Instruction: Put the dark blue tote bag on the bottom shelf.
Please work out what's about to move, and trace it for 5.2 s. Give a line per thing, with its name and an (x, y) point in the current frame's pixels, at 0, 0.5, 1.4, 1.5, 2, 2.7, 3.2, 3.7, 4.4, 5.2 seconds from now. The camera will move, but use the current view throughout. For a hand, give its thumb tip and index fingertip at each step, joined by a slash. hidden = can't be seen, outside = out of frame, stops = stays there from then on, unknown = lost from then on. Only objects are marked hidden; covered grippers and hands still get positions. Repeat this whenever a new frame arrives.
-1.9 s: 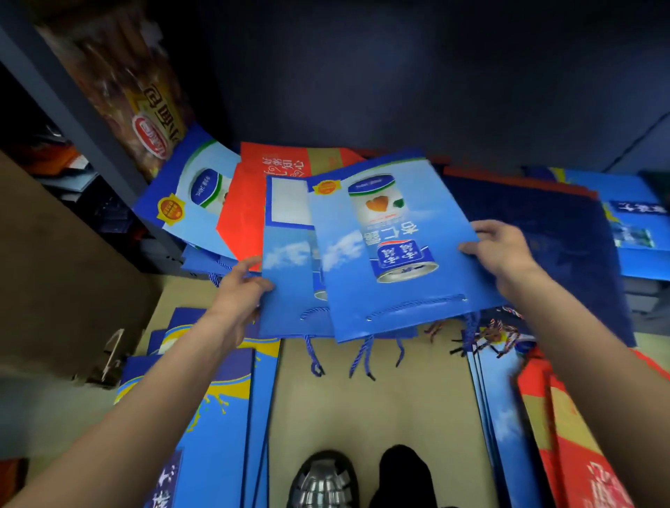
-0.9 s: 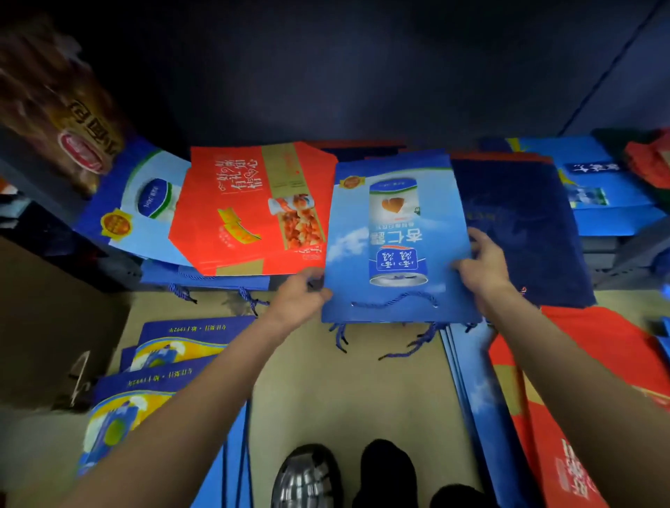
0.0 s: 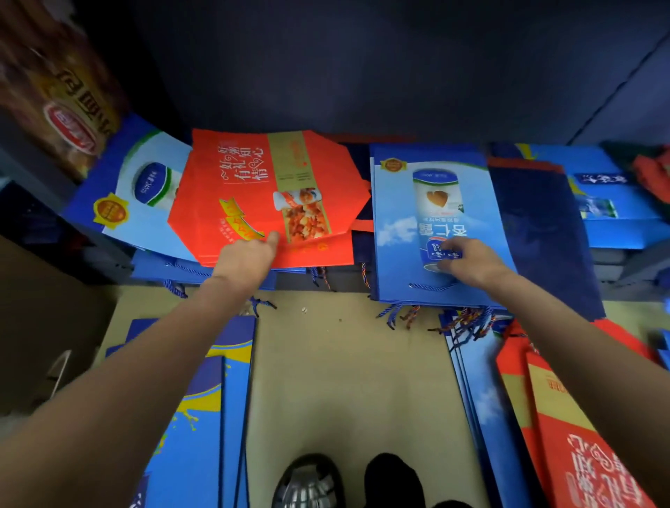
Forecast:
light blue almond drink paper bags: (440, 222) (439, 225) (480, 184) (480, 184) (480, 184) (480, 184) (480, 184) (480, 184) (465, 229) (408, 230)
red tote bags with gold stripe: (269, 197) (274, 193) (371, 273) (370, 277) (446, 286) outside outside (665, 462) (602, 442) (602, 442)
light blue almond drink paper bag: (141, 191) (141, 191) (141, 191) (141, 191) (141, 191) (141, 191) (141, 191) (141, 191) (141, 191) (325, 197)
left hand: (253, 251)/(268, 231) (325, 262)/(317, 217) (276, 316)/(277, 280) (286, 307)/(287, 294) (357, 290)/(341, 236) (564, 378)/(564, 329) (568, 430)/(553, 374) (515, 384)/(518, 363) (357, 293)/(360, 276) (329, 204)/(341, 191)
right hand: (437, 261)/(440, 244) (430, 265)/(425, 252) (474, 267)/(480, 257) (466, 286)/(477, 259) (524, 290)/(547, 309) outside outside (584, 444)/(562, 397) (475, 258)/(481, 250) (461, 215)/(452, 223)

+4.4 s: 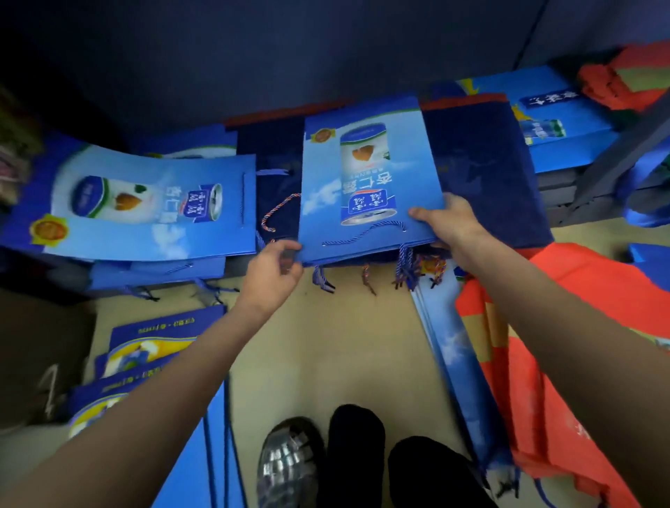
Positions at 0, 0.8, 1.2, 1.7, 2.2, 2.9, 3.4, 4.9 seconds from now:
light blue almond drink paper bags: (368, 180) (324, 193) (356, 190) (359, 197) (350, 187) (356, 190) (330, 256) hidden
light blue almond drink paper bag: (141, 202) (206, 176) (302, 179) (314, 161) (333, 167) (305, 116) hidden hidden
light blue almond drink paper bag: (157, 270) (157, 270) (157, 270) (170, 202) (252, 190) (305, 204) (320, 188) (146, 194)
left hand: (297, 264)/(299, 247) (223, 183)/(239, 167) (261, 264)/(275, 239) (214, 260)/(211, 228) (293, 228)/(292, 208) (273, 281)/(247, 230) (308, 273)/(265, 225) (133, 278)/(100, 239)
right hand: (408, 208)/(417, 199) (389, 167)/(386, 177) (386, 188)/(392, 189) (381, 179)/(408, 154) (384, 188)/(393, 186) (372, 224)/(396, 202) (377, 198)/(391, 194) (203, 258)/(189, 203)

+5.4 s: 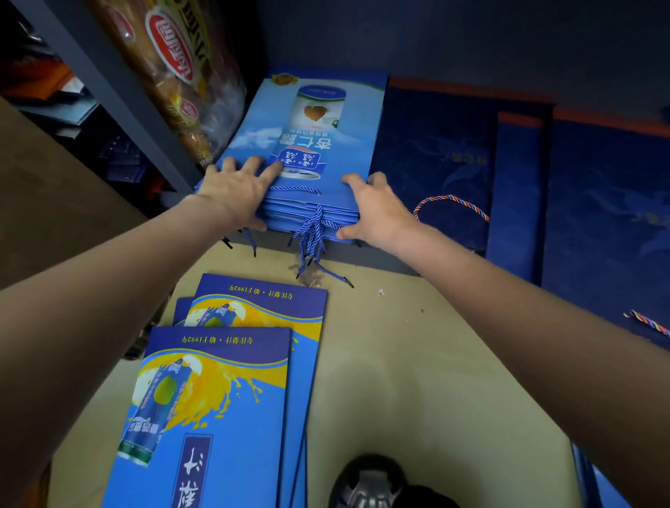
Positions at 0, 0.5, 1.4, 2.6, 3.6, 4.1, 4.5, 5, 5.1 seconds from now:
light blue almond drink paper bag: (309, 136) (308, 133) (286, 131) stops
dark blue tote bags with striped rope handles: (607, 215) (607, 215) outside (621, 211) (485, 155) (479, 157) stops
light blue almond drink paper bags: (657, 466) (657, 466) (657, 466) (657, 466) (657, 466) (657, 466) (657, 466) outside outside
left hand: (264, 228)/(278, 159) (272, 219)/(275, 156) (516, 310)/(528, 234) (526, 297)/(512, 212) (388, 239)/(397, 159) (428, 276)/(433, 241) (493, 375)/(491, 351) (508, 366)/(517, 333) (514, 357)/(519, 324)
right hand: (337, 232)/(343, 176) (348, 229)/(347, 167) (654, 327)/outside outside (558, 262)/(579, 190) (648, 344)/(653, 288) (559, 425)/(590, 372) (615, 427)/(610, 409) (659, 430)/(652, 404)

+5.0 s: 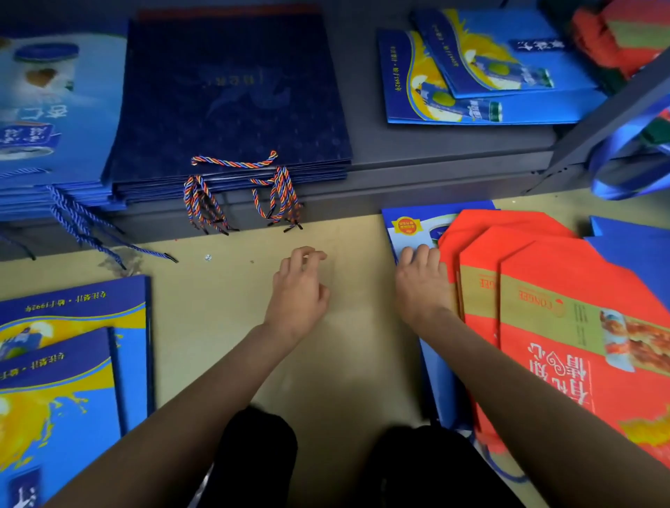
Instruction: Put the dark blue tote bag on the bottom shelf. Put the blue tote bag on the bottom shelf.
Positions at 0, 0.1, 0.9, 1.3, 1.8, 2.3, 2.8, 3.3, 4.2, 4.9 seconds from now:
light blue almond drink paper bags: (429, 304) (441, 308) (345, 345) (211, 220) (88, 128) (120, 137) outside outside (2, 108) (2, 108)
blue pear juice tote bags: (58, 398) (58, 398) (58, 398) (58, 398) (58, 398) (58, 398) (58, 398) (58, 398) (58, 398) outside
left hand: (316, 285)/(321, 253) (317, 275)/(319, 245) (276, 304)/(262, 269) (110, 180)/(74, 127) outside (72, 175)/(39, 144) outside outside outside (34, 407)/outside
right hand: (412, 301)/(409, 289) (433, 292)/(427, 274) (344, 275)/(390, 239) (307, 168)/(320, 107) (193, 117)/(195, 79) (183, 160)/(215, 119) (1, 106)/(71, 88) (55, 186)/(42, 109) (65, 176)/(59, 144) (56, 369)/(118, 300)

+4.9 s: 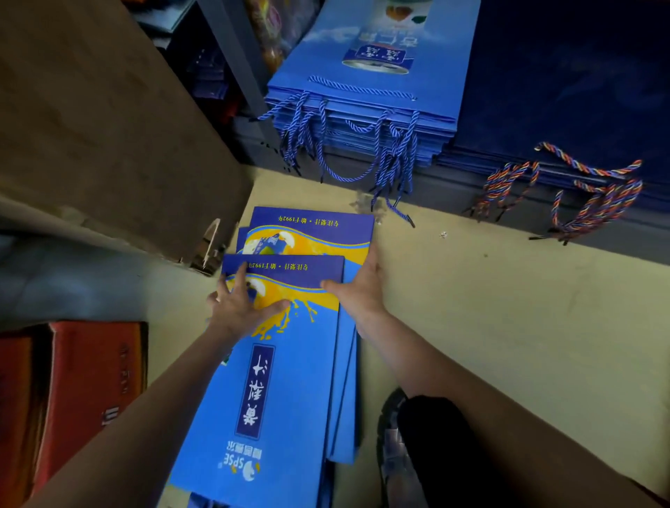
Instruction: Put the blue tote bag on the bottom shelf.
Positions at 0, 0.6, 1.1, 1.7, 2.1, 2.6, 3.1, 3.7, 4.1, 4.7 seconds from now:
blue pear juice tote bags: (267, 367) (296, 360) (591, 247) (647, 195) outside outside outside stops
blue pear juice tote bags: outside outside outside outside outside outside outside (627, 182) (612, 175) (597, 190)
left hand: (284, 298)/(240, 262) (306, 284)/(262, 265) (447, 198)/(409, 137) (566, 85)/(557, 44) outside/(654, 76) outside/(656, 136) outside outside/(635, 93) (652, 125)/(626, 91) outside/(633, 112)
right hand: (319, 279)/(367, 242) (356, 285)/(374, 242) outside outside outside outside outside outside outside outside

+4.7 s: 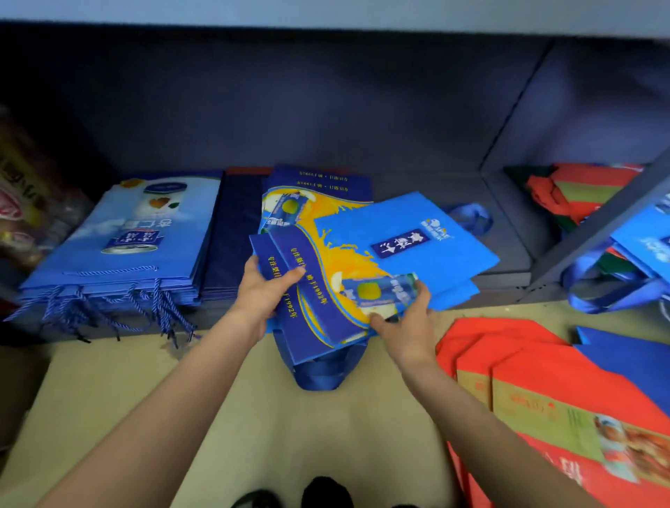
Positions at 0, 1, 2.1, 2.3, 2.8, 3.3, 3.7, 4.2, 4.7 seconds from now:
blue pear juice tote bags: (309, 199) (309, 199) (309, 199) (309, 199) (309, 199) (313, 320) (338, 321) (445, 293) (432, 300)
blue pear juice tote bags: (372, 267) (367, 261) (314, 270) (318, 271) (369, 226) (326, 247) (342, 246) (436, 225) (422, 235)
left hand: (303, 268)/(278, 254) (281, 269)/(283, 251) (296, 333)/(306, 290) (286, 334)/(300, 299) (273, 232)/(274, 205) (270, 270)/(256, 266) (306, 286)/(291, 274) (416, 265)/(385, 251) (406, 313)/(402, 252)
right hand: (367, 317)/(400, 282) (349, 297)/(340, 278) (362, 283)/(365, 233) (357, 258)/(366, 214) (419, 251)/(422, 238) (361, 277)/(372, 267) (385, 275)/(394, 267) (484, 255)/(487, 246) (475, 322)/(486, 257)

